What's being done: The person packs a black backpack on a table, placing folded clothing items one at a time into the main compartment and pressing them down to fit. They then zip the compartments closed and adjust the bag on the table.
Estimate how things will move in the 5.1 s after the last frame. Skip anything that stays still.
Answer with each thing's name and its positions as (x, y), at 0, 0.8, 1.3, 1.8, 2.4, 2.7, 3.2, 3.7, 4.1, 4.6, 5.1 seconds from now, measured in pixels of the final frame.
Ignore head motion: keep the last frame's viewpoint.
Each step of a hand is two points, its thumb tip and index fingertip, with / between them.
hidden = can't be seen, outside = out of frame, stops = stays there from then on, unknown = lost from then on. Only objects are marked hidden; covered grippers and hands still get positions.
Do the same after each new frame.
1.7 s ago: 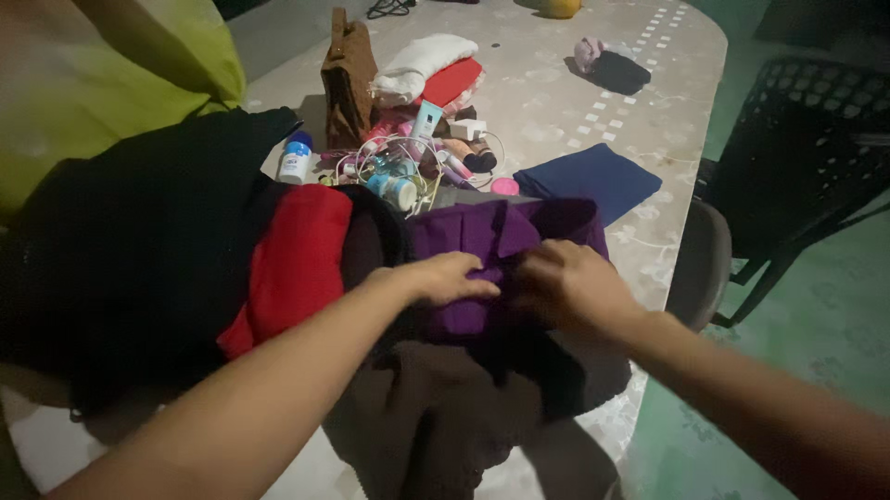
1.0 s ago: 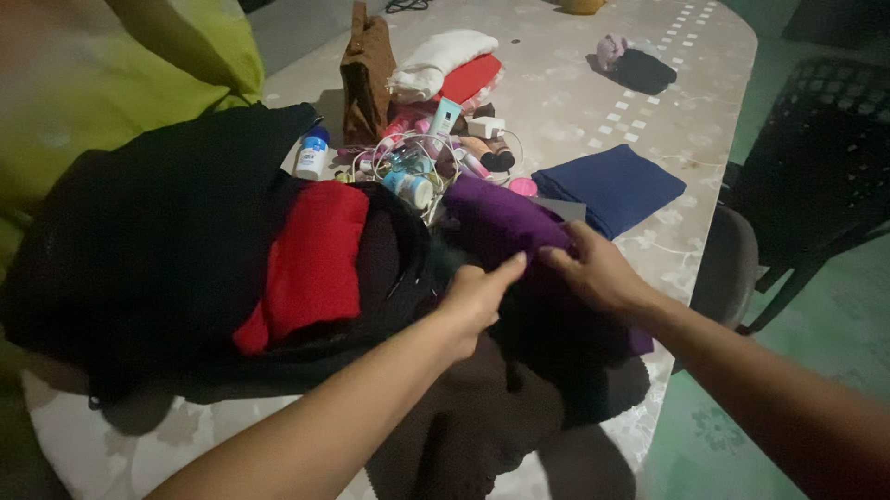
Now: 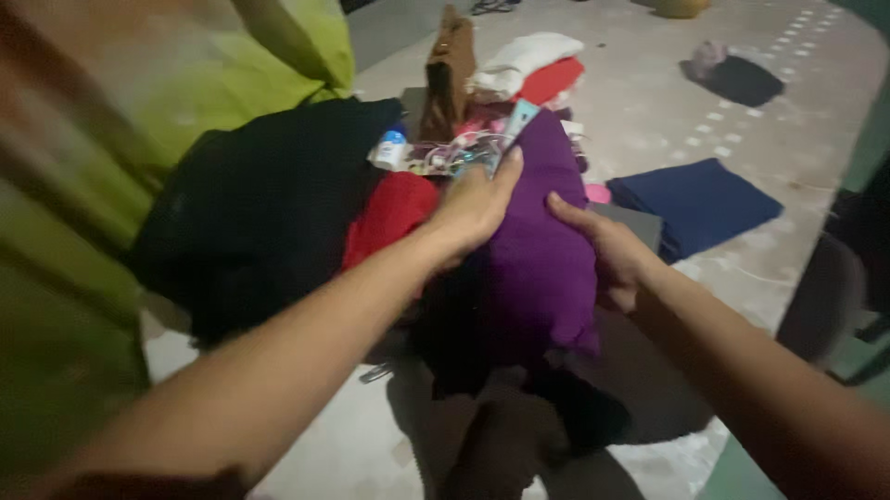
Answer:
black backpack: (299, 236) (299, 236) (302, 242) (288, 215) (291, 236) (292, 242) (294, 239) (298, 243) (307, 246) (298, 244) (294, 243)
purple garment: (540, 243) (420, 225) (374, 223) (311, 212) (247, 173) (246, 182) (232, 190) (227, 198) (227, 196) (236, 207) (267, 199)
left hand: (516, 153)/(490, 188) (412, 204)/(408, 173) (281, 166)/(280, 152) (180, 93)/(221, 41) (169, 78)/(237, 43) (159, 75)/(232, 38) (169, 83)/(235, 41) (179, 70)/(248, 39) (172, 65)/(246, 31) (208, 76)/(278, 43) (235, 109)/(288, 57)
right hand: (552, 197)/(527, 219) (433, 181)/(412, 190) (398, 185)/(384, 201) (343, 187)/(337, 173) (284, 143)/(294, 117) (273, 149)/(331, 127) (249, 238)/(272, 139) (229, 230)/(255, 163) (237, 256)/(226, 175) (257, 274)/(260, 190) (309, 227)/(296, 151)

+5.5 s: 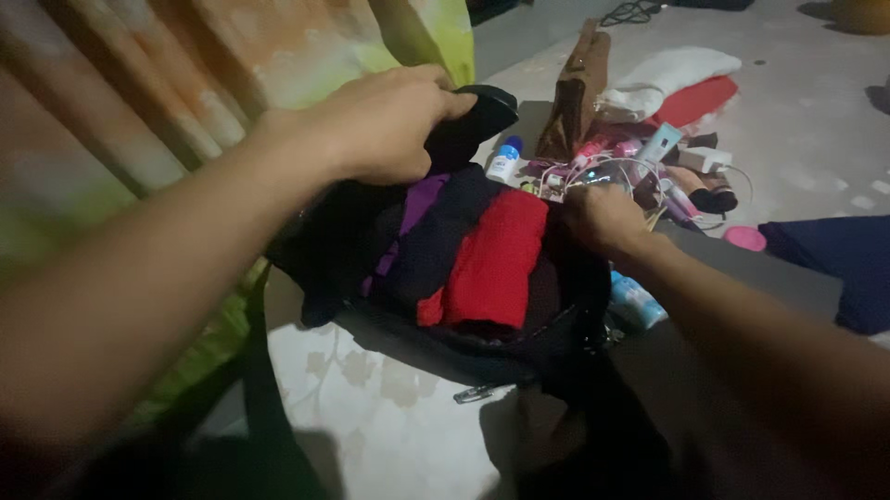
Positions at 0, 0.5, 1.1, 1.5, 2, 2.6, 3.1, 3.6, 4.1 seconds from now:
black backpack: (431, 257) (440, 257) (404, 242) stops
folded navy blue garment: (841, 264) (841, 264) (841, 264) (876, 264) outside (645, 234) (526, 225) (513, 243) (490, 245)
left hand: (405, 146)/(469, 96) (454, 190)/(506, 137) (705, 329)/(733, 298) (740, 476)/(763, 422) (789, 333)/(768, 304) (600, 194)/(625, 204) (478, 199)/(473, 217) (539, 231)/(537, 193) (546, 298)/(556, 228)
right hand: (569, 215)/(573, 209) (605, 200)/(612, 194) outside outside outside (738, 271)/(687, 242) (549, 228)/(526, 226) (534, 227)/(535, 221) (559, 262)/(552, 240)

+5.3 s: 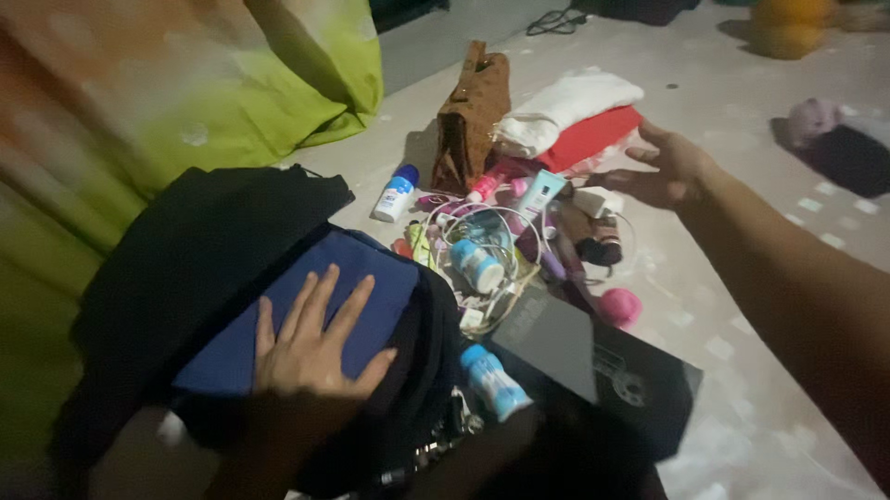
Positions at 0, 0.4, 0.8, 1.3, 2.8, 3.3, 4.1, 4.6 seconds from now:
black backpack: (243, 319) (243, 319) (243, 319) (243, 319) (243, 319) (243, 319) (243, 319) (278, 327)
folded white garment: (567, 108) (567, 108) (560, 102) (558, 100) (767, 243) (804, 326) (786, 331) (771, 355)
folded red garment with pink patterned layer: (592, 139) (592, 139) (571, 132) (565, 133) (772, 352) (810, 432) (792, 467) (669, 449)
left hand: (387, 356)/(366, 273) (375, 368)/(359, 287) (379, 370)/(362, 289) (380, 370)/(366, 290) (377, 343)/(359, 262) (391, 410)/(407, 362) (224, 362)/(257, 322) (187, 283)/(210, 262)
right hand: (643, 124)/(621, 151) (599, 101)/(597, 120) (561, 98)/(555, 122) (572, 108)/(565, 128) (809, 254)/(775, 237) (823, 332)/(795, 335) (814, 316)/(830, 343) (848, 314)/outside

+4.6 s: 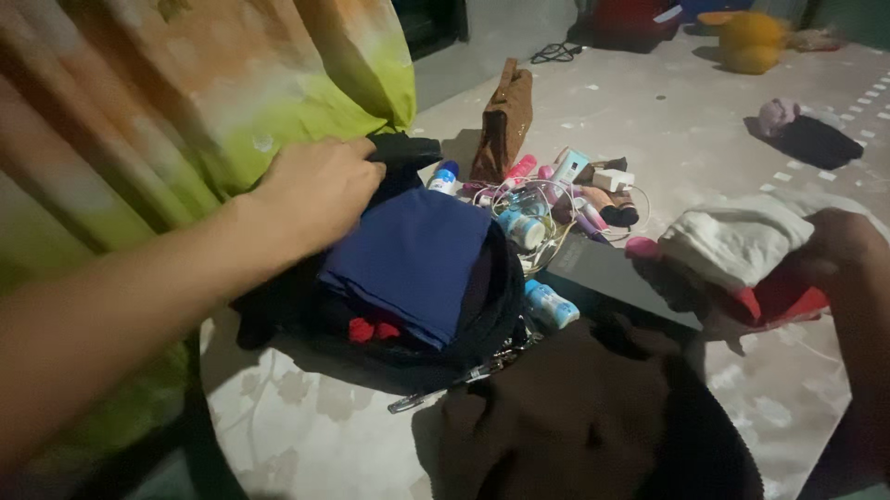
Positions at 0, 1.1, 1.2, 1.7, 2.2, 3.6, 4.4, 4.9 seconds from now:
black backpack: (362, 278) (338, 275) (343, 273) (329, 274) (347, 280) (355, 281) (346, 274) (344, 282)
folded white garment: (751, 239) (371, 214) (371, 212) (353, 244) (357, 255) (355, 243) (342, 250) (329, 252)
left hand: (356, 195)/(363, 186) (302, 142)/(344, 114) (304, 137)/(348, 111) (307, 144)/(339, 129) (357, 178)/(366, 165) (329, 159)/(369, 116) (298, 147)/(364, 127) (298, 149)/(364, 123)
right hand: (802, 223)/(831, 220) (401, 201)/(386, 196) (386, 207)/(365, 198) (362, 272)/(401, 168) (326, 294)/(352, 194) (335, 249)/(353, 163) (313, 270)/(335, 201) (284, 267)/(283, 194)

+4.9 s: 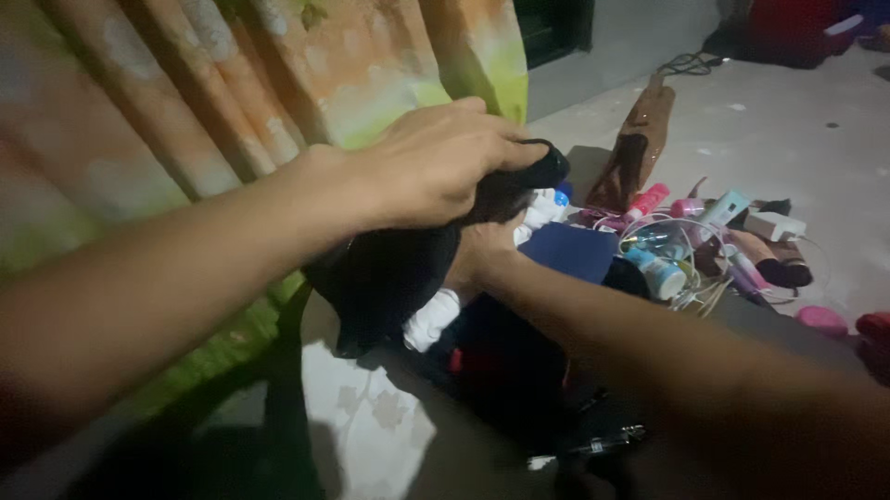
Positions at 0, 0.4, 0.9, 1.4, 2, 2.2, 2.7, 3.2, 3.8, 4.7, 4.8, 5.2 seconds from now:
black backpack: (459, 306) (462, 305) (483, 306) (505, 310) (503, 299) (496, 306) (471, 310) (460, 290) (467, 279) (482, 287) (483, 285) (484, 295)
folded white garment: (459, 278) (476, 273) (504, 276) (504, 276) (504, 276) (504, 276) (504, 276) (504, 276) (504, 276) hidden hidden hidden
folded red garment with pink patterned layer: (875, 331) (875, 331) (875, 331) outside outside outside (874, 294) (581, 328) (580, 329) (587, 323) (584, 320) (546, 307)
left hand: (460, 171)/(539, 147) (470, 186)/(535, 139) (501, 210)/(555, 157) (537, 222)/(578, 183) (522, 236)/(563, 192) (508, 235)/(560, 178) (483, 194)/(546, 147) (473, 167)/(527, 110) (457, 166)/(526, 116) (570, 122)/(556, 114) (575, 127)/(559, 117) (622, 134)/(601, 121)
right hand: (406, 284)/(415, 206) (455, 308)/(463, 219) (696, 320)/(734, 251) outside outside outside (861, 242)/(831, 220) (575, 287)/(549, 275) (549, 297)/(564, 197) (490, 344)/(520, 207) (486, 342)/(514, 208) (487, 301)/(504, 219)

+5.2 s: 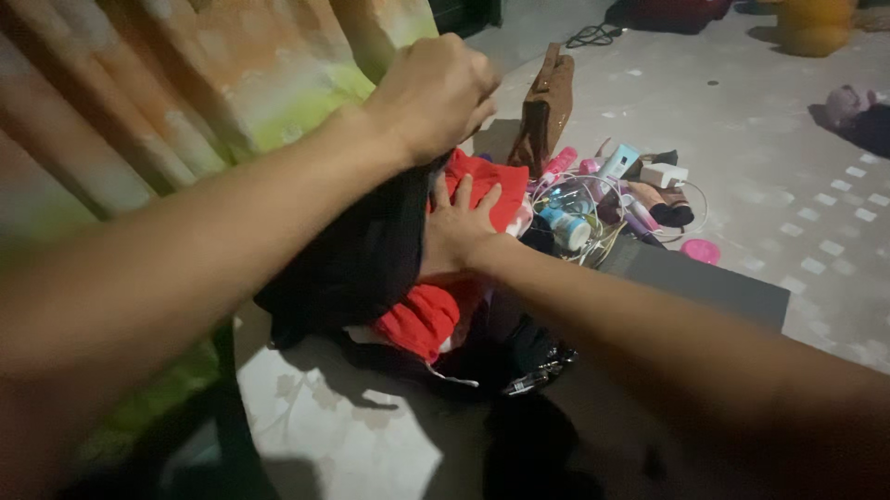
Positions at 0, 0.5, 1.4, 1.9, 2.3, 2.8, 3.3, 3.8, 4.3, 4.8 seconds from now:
black backpack: (396, 271) (381, 273) (395, 269) (395, 267) (388, 264) (392, 266) (392, 264) (406, 279) (420, 292) (410, 295)
folded red garment with pink patterned layer: (445, 271) (437, 285) (468, 277) (459, 273) (451, 298) stops
left hand: (496, 105)/(477, 95) (503, 153)/(482, 146) (486, 220)/(502, 169) (478, 220)/(493, 202) (499, 186)/(508, 170) (513, 230)/(518, 215) (509, 237)/(497, 167) (485, 312)/(502, 243) (497, 308)/(513, 221) (487, 308)/(482, 210)
right hand: (410, 279)/(417, 199) (405, 266)/(399, 200) (499, 197)/(488, 193) (487, 205)/(504, 149) (479, 225)/(479, 204) (521, 223)/(520, 212) (520, 199)/(524, 194) (545, 245)/(556, 247) (552, 285)/(553, 279) (497, 242)/(489, 217)

